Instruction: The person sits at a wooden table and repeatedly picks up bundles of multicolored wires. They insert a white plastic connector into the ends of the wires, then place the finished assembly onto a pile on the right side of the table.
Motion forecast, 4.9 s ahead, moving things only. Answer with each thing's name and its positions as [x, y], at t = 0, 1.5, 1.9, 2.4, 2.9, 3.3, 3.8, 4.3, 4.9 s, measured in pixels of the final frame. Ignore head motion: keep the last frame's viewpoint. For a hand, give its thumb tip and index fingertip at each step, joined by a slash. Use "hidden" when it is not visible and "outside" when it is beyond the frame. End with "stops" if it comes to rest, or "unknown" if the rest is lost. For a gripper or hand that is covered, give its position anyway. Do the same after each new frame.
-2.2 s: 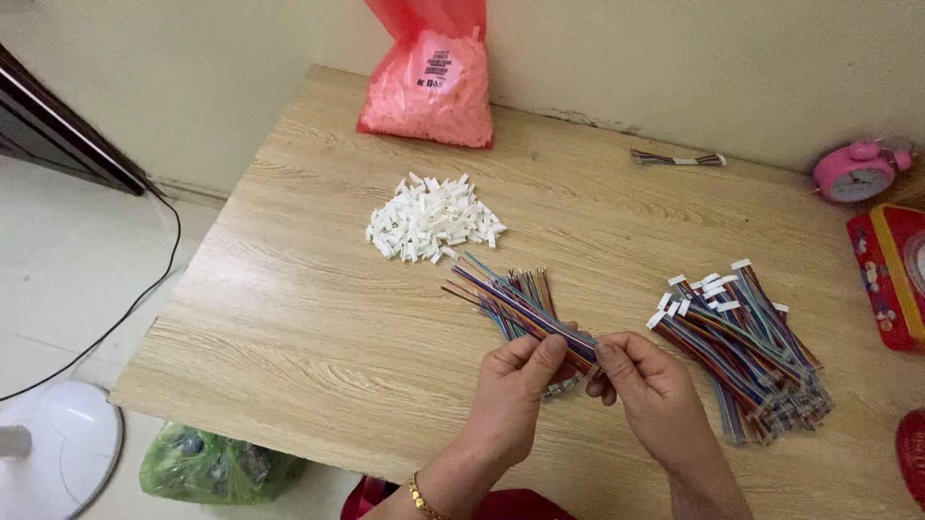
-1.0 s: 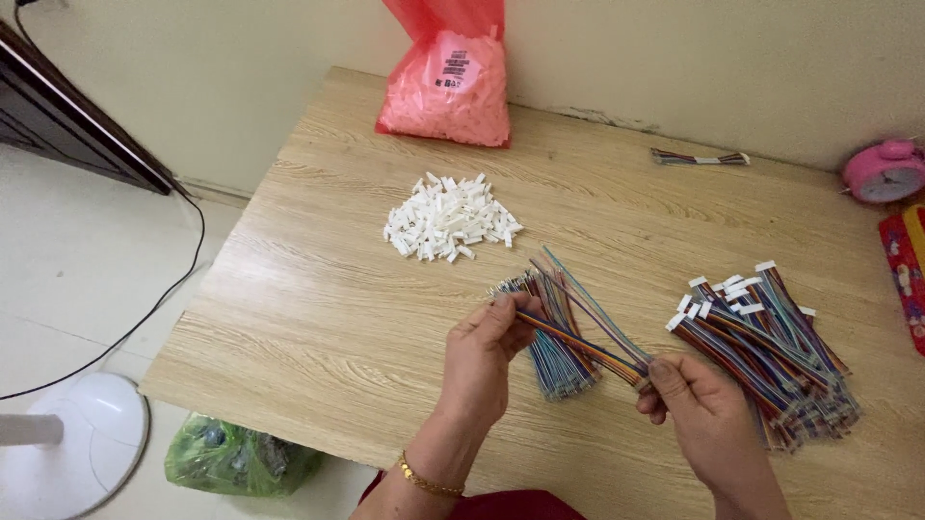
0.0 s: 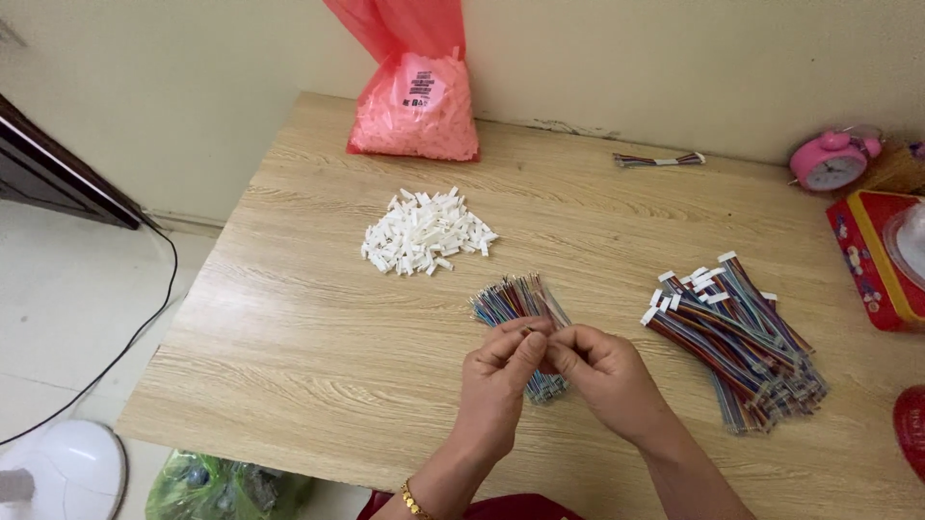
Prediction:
multicolored wire bundle: [549, 347] [577, 363] [555, 364] [570, 363] [568, 365] [571, 368] [585, 373] [588, 374] [529, 344]
left hand: [537, 338]/[551, 339] [537, 355]/[541, 344] [536, 356]/[547, 354] [533, 355]/[541, 356] [530, 357]/[534, 360] [533, 354]/[538, 347] [527, 346]/[547, 348] [534, 355]/[544, 356] [510, 335]/[521, 336]
right hand: [551, 351]/[542, 358] [557, 365]/[553, 369] [550, 363]/[538, 367] [556, 362]/[548, 369] [554, 367]/[547, 375] [551, 365]/[549, 372] [553, 369]/[552, 378] [555, 371]/[552, 381] [526, 347]/[515, 354]

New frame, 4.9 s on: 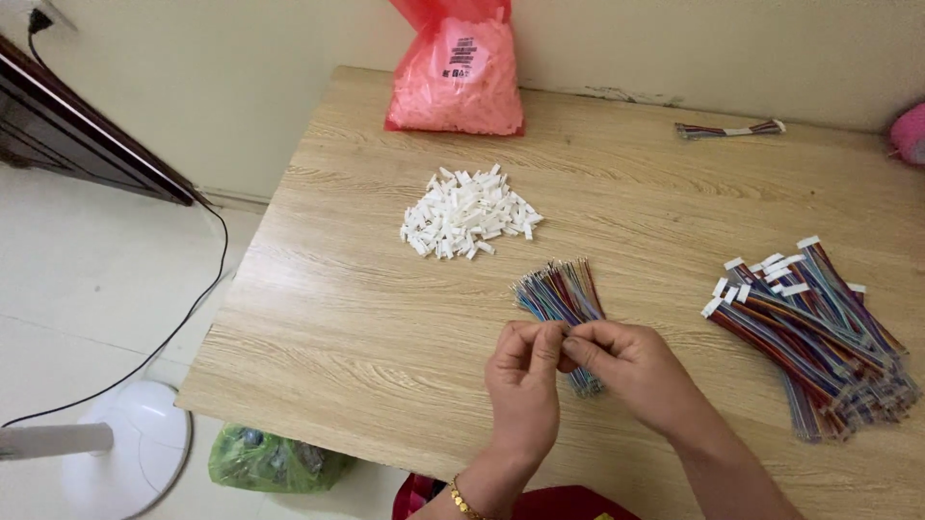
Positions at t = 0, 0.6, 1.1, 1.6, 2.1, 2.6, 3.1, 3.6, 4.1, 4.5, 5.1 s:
multicolored wire bundle: [575, 341] [623, 324] [626, 341] [637, 356] [648, 376] [654, 384] [664, 385] [650, 383] stops
white plastic connector: hidden hidden hidden [541, 325] [577, 371] [579, 370] [551, 360] stops
left hand: [555, 332]/[567, 334] [510, 276]/[516, 267] [496, 261]/[494, 253] [542, 335]/[547, 311] [571, 379]/[580, 337] [579, 384]/[583, 338] [544, 362]/[557, 333] [545, 363]/[556, 345] [563, 381]/[574, 349] [539, 361]/[554, 338] [542, 365]/[555, 341]
right hand: [571, 344]/[559, 350] [563, 304]/[570, 315] [589, 314]/[586, 326] [586, 348]/[584, 358] [592, 366]/[587, 376] [597, 368]/[588, 377] [591, 380]/[593, 392] [586, 375]/[588, 386] [586, 377]/[588, 392] [589, 386]/[592, 391] [582, 387]/[591, 394]

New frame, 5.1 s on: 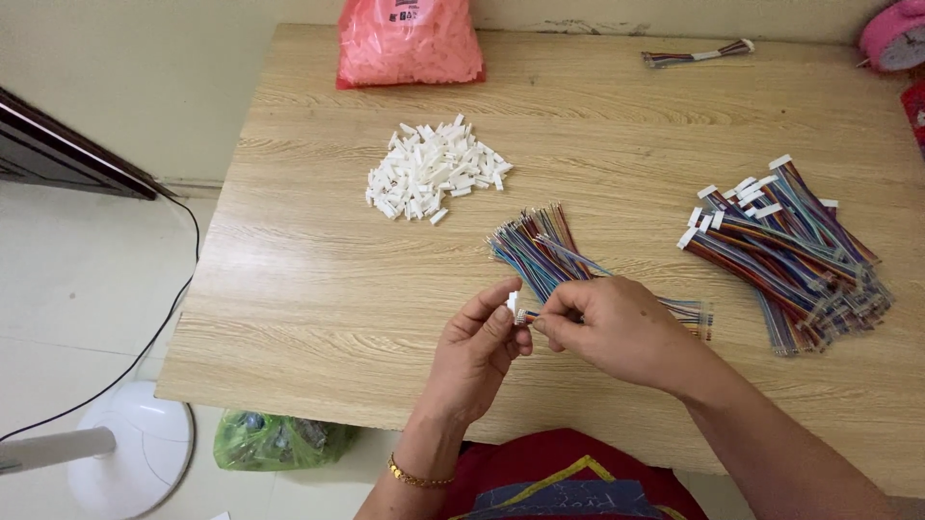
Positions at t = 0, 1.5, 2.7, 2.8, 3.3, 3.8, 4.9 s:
multicolored wire bundle: [614, 313] [621, 312] [622, 313] [621, 313] [627, 316] [629, 318] [634, 320]
left hand: [504, 310]/[517, 285] [506, 311]/[516, 287] [512, 316]/[520, 290] [511, 317]/[520, 293] [514, 321]/[522, 294] [516, 324]/[525, 297] [525, 326]/[528, 298]

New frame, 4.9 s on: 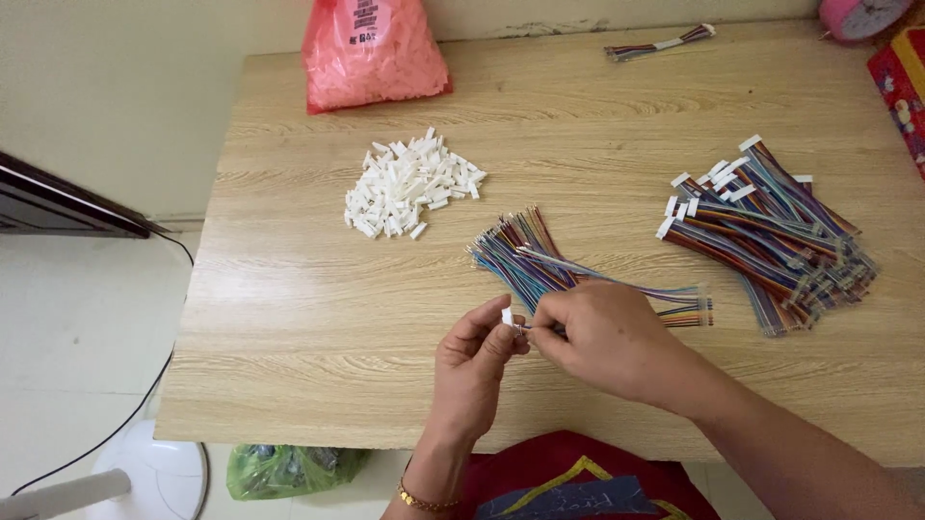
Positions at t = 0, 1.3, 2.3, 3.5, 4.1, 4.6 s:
multicolored wire bundle: [613, 312] [616, 314] [617, 308] [557, 292] [533, 296] [512, 268]
white plastic connector: [507, 318] [516, 325] [521, 325] [474, 294] [455, 300] [440, 278]
left hand: [508, 328]/[510, 300] [515, 334]/[517, 310] [522, 335]/[524, 317] [466, 296]/[476, 277] [452, 298]/[461, 284] [555, 291]/[546, 289]
right hand: [532, 340]/[546, 332] [540, 338]/[552, 338] [538, 340]/[553, 345] [592, 281]/[594, 266] [589, 289]/[592, 300] [561, 284]/[563, 294]

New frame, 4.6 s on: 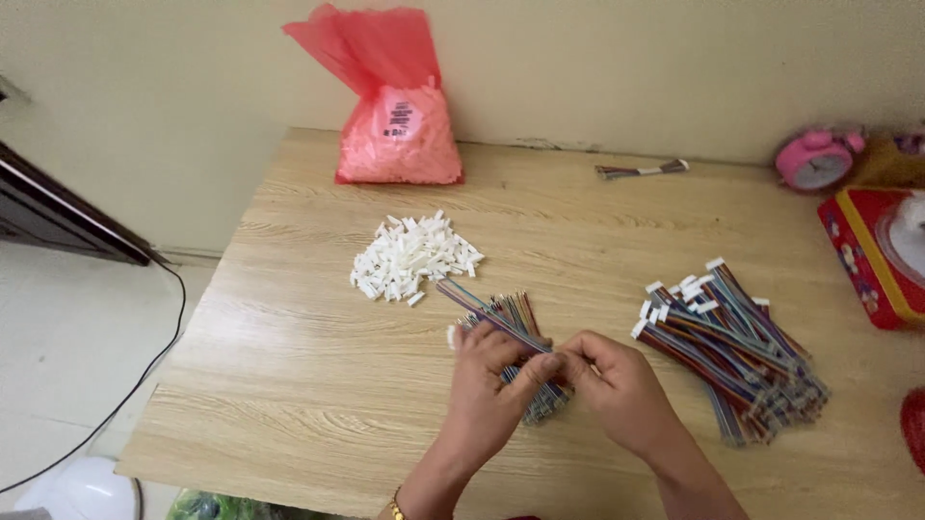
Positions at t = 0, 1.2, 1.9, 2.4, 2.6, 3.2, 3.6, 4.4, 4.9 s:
multicolored wire bundle: [517, 337] [536, 366] [542, 371] [544, 374] [553, 384] [557, 394] [554, 389] [572, 395] [573, 398]
white plastic connector: [451, 337] hidden [498, 336] [507, 334] hidden hidden hidden [508, 372] [515, 378]
left hand: [556, 362]/[546, 360] [524, 345]/[530, 351] [525, 353]/[533, 353] [515, 343]/[527, 347] [512, 342]/[530, 347] [521, 351]/[532, 360] [524, 352]/[532, 365] [498, 379]/[509, 379] [508, 376]/[517, 383]
right hand: [559, 358]/[559, 368] [550, 358]/[545, 339] [546, 360]/[543, 365] [550, 366]/[550, 369] [552, 366]/[551, 373] [543, 362]/[535, 373] [543, 363]/[536, 371] [546, 369]/[543, 376] [537, 381]/[544, 385]

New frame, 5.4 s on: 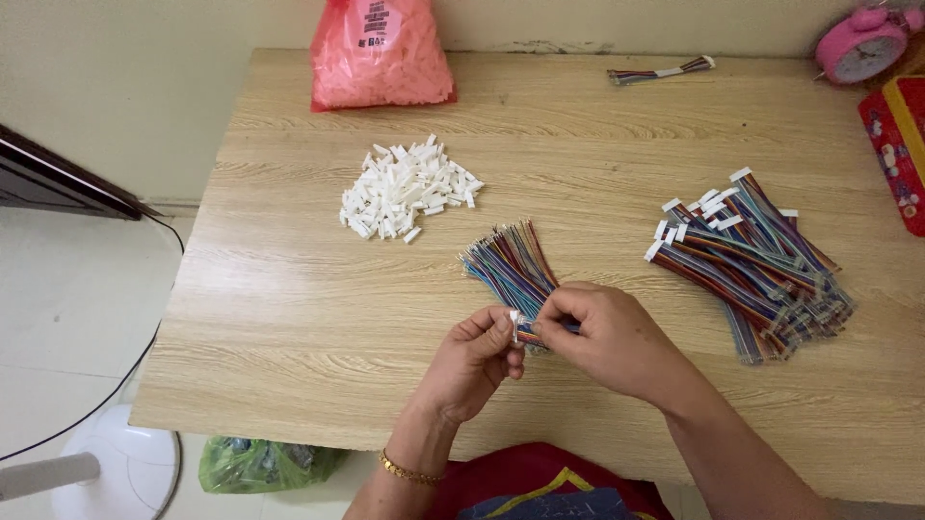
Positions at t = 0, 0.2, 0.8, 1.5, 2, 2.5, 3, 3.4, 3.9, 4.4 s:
multicolored wire bundle: [578, 338] [579, 339] [598, 341] [605, 342] [606, 344] [612, 345] [608, 347] [617, 346] [632, 350] [616, 352]
white plastic connector: [515, 324] [514, 324] [517, 322] [521, 320] [521, 321] [525, 323] [524, 327] [525, 327] [540, 331] [528, 333]
left hand: [506, 318]/[518, 322] [506, 318]/[518, 322] [508, 316]/[525, 320] [515, 321]/[529, 326] [518, 324]/[532, 323] [525, 327]/[537, 325] [522, 333]/[533, 326] [526, 335]/[535, 329] [542, 340]/[550, 335] [526, 336]/[538, 333]
right hand: [538, 329]/[551, 329] [540, 331]/[548, 330] [542, 335]/[552, 329] [545, 332]/[556, 329] [549, 332]/[558, 329] [549, 335]/[559, 331] [550, 334]/[558, 333] [547, 334]/[559, 329] [559, 342]/[576, 347] [547, 343]/[557, 344]

